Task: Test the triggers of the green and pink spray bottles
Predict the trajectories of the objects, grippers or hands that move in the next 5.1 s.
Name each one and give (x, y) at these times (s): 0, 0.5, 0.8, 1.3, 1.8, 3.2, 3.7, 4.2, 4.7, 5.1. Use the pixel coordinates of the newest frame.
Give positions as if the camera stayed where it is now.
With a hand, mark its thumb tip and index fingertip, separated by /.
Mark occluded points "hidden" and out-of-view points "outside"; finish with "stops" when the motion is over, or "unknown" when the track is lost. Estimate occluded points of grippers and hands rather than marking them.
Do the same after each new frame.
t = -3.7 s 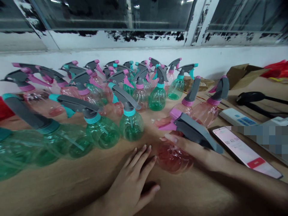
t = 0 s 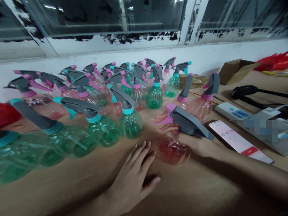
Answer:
right hand: (171, 133)/(161, 127) (167, 135)/(159, 129) (169, 135)/(164, 130) (169, 135)/(163, 127) (172, 135)/(172, 138) (171, 138)/(169, 138) stops

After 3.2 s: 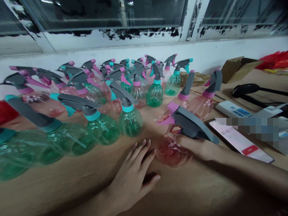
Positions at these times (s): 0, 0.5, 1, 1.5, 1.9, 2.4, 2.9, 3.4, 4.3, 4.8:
right hand: (171, 137)/(170, 136) (170, 135)/(169, 135) (169, 134)/(168, 135) (171, 136)/(170, 134) (172, 135)/(170, 135) (169, 133)/(170, 133) (169, 134)/(168, 134) (170, 135)/(168, 134) (169, 134)/(168, 134) (174, 131)/(175, 131)

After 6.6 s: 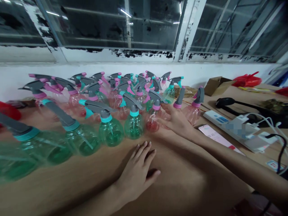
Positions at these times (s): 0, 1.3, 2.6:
pink spray bottle: (177, 107) (193, 144) (193, 153)
left hand: (159, 172)/(156, 153) (179, 164)/(172, 138) (183, 177)/(172, 141)
right hand: (156, 119)/(158, 106) (196, 151)/(189, 134) (186, 137)/(186, 135)

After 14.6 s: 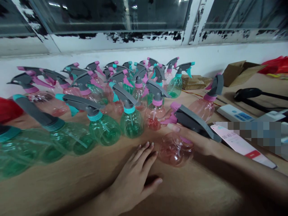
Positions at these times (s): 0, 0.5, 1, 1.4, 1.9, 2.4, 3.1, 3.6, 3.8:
pink spray bottle: hidden hidden hidden (180, 142) (184, 137) (182, 112) (180, 105) stops
pink spray bottle: (206, 104) (206, 104) (206, 104) (206, 104) (206, 104) (206, 104) (206, 104) (206, 106) (213, 122)
left hand: (160, 180)/(158, 154) (160, 179)/(158, 153) (159, 178)/(157, 154) (159, 177)/(156, 153) (158, 176)/(156, 154) (158, 175)/(156, 153) (158, 174)/(159, 153) (164, 182)/(169, 164) (175, 184)/(179, 164)

